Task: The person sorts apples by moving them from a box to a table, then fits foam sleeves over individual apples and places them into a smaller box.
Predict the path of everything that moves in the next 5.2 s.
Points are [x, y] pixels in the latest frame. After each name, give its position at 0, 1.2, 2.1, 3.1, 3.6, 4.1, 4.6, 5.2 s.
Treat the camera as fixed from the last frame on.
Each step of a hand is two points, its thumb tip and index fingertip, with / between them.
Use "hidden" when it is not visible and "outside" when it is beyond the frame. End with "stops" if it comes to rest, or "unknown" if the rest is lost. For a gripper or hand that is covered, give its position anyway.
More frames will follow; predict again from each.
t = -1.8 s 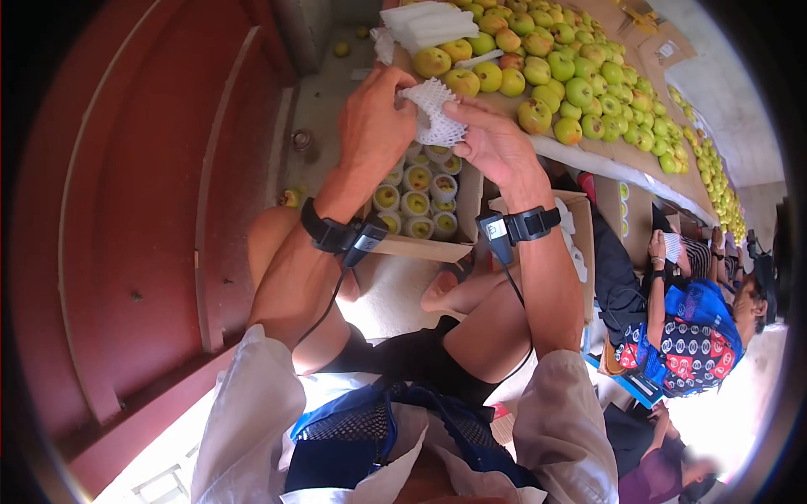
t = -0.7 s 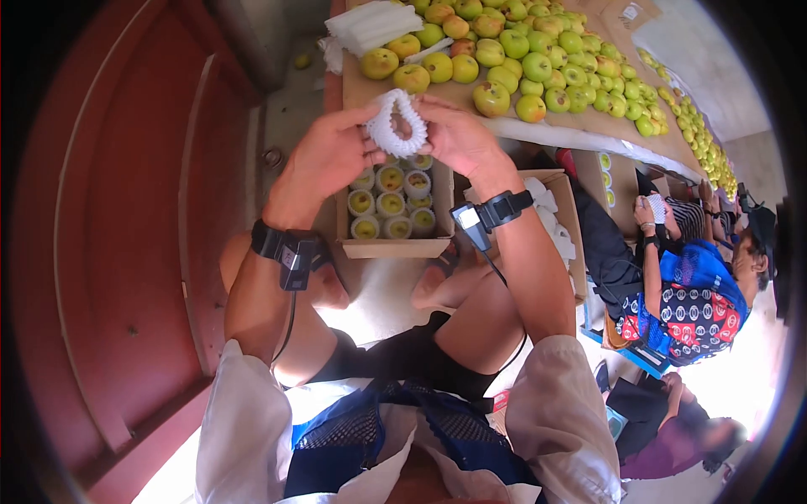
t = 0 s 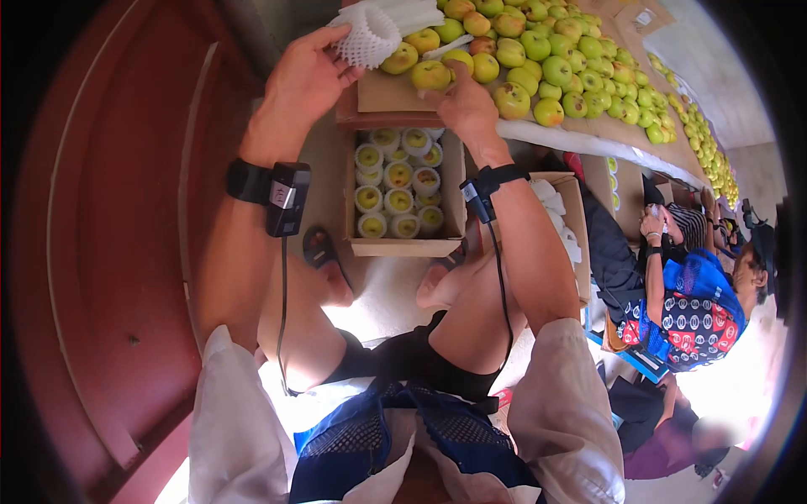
white foam net sleeve: [367, 35] [415, 77] [424, 109] [422, 91] [436, 89] [441, 84] [443, 84] [449, 82]
left hand: [339, 27]/[351, 25] [387, 62]/[413, 61] [398, 95]/[415, 93] [397, 77]/[398, 80] [407, 77]/[415, 79] [409, 77]/[414, 72] [410, 76]/[418, 73] [413, 75]/[426, 74]
right hand: [426, 93]/[452, 71] [450, 57]/[423, 71] [450, 96]/[442, 96] [446, 69]/[452, 70] [465, 65]/[465, 69] [472, 61]/[470, 61] [476, 58]/[475, 58] [485, 53]/[485, 52]

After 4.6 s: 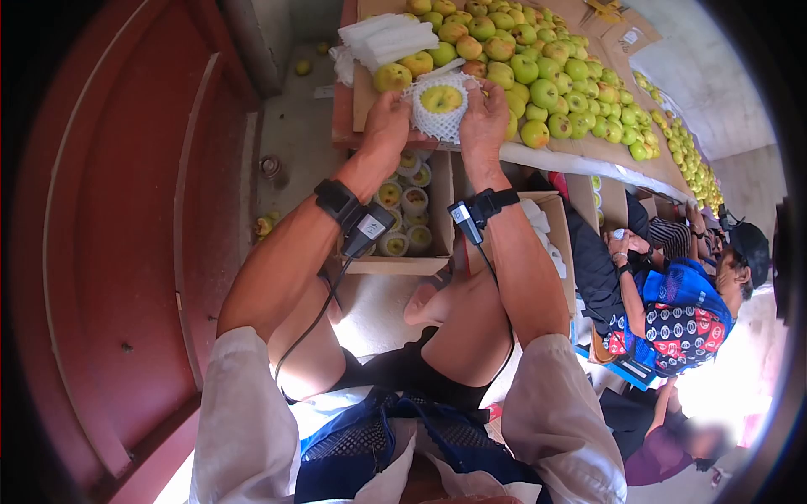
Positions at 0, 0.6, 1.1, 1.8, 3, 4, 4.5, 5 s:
white foam net sleeve: [439, 107] [445, 105] [449, 105] [468, 116] [461, 111] [469, 107] [447, 109] [392, 165]
yellow-green apple: [440, 100] [443, 97] [451, 101] [486, 127] [490, 127] [510, 118] [468, 128] [384, 249]
left hand: [408, 98]/[415, 96] [411, 98]/[423, 97] [420, 110]/[434, 96] [432, 109]/[445, 104] [449, 108]/[454, 102] [448, 102]/[457, 98] [422, 97]/[433, 96] [383, 137]/[396, 134]
right hand: [471, 83]/[470, 82] [480, 79]/[479, 77] [485, 75]/[484, 73] [490, 78]/[483, 69] [502, 83]/[497, 79] [505, 81]/[497, 78] [478, 85]/[470, 82] [379, 183]/[400, 106]

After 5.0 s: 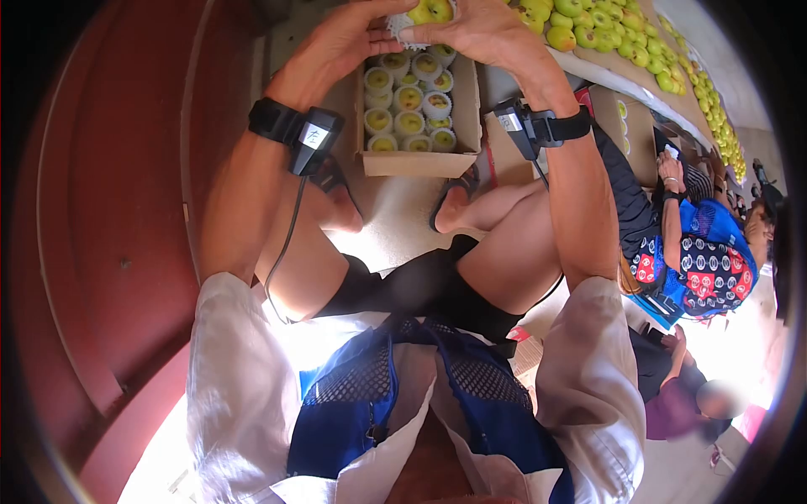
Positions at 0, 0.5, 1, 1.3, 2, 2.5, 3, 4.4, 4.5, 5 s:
white foam net sleeve: [420, 21] [434, 87] [419, 92] [408, 86] [408, 86] [429, 98] hidden [409, 85] stops
yellow-green apple: [429, 11] [439, 76] [420, 87] [409, 83] [409, 83] [430, 97] hidden [409, 84] stops
right hand: [408, 28]/outside [431, 93]/[437, 59] [408, 97]/[425, 72] [398, 89]/[419, 69] [394, 89]/[419, 71] [407, 101]/[425, 84] [416, 107]/[421, 100] outside outside outside

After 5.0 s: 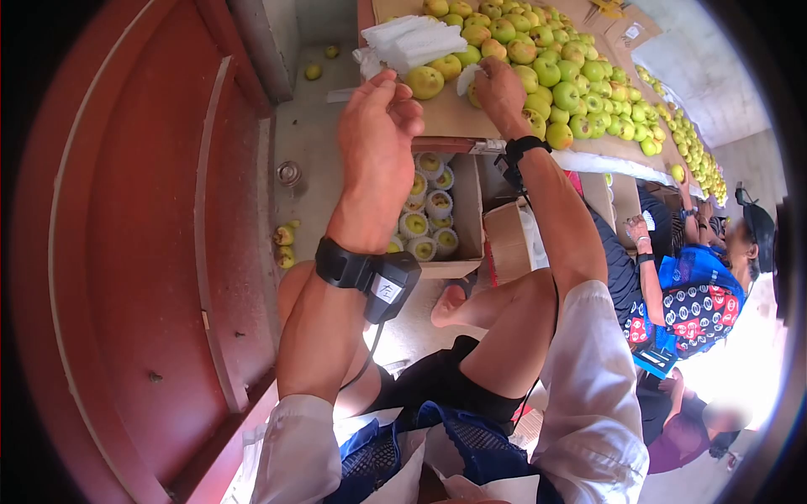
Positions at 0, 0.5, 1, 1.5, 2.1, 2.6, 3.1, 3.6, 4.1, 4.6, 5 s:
white foam net sleeve: [468, 79] [515, 52] [497, 91] [475, 105] [494, 117] [491, 116] [483, 114] [478, 110] [459, 91] [475, 109] [493, 115]
left hand: [387, 83]/[394, 76] [402, 79]/[408, 72] [482, 96]/[466, 83] [459, 93]/[460, 98] [482, 106]/[484, 108] [468, 95]/[478, 101] [466, 88]/[469, 97] [486, 108]/[476, 102] [455, 105]/[446, 93] [439, 119]/[454, 100] [479, 156]/[483, 110]
right hand: [480, 72]/[482, 66] [528, 47]/[534, 53] [512, 74]/[513, 82] [488, 107]/[477, 105] [516, 106]/[498, 106] [520, 94]/[498, 105] [513, 95]/[495, 99] [501, 99]/[483, 105] [503, 98]/[496, 113] [501, 110]/[476, 116] [501, 112]/[496, 103]

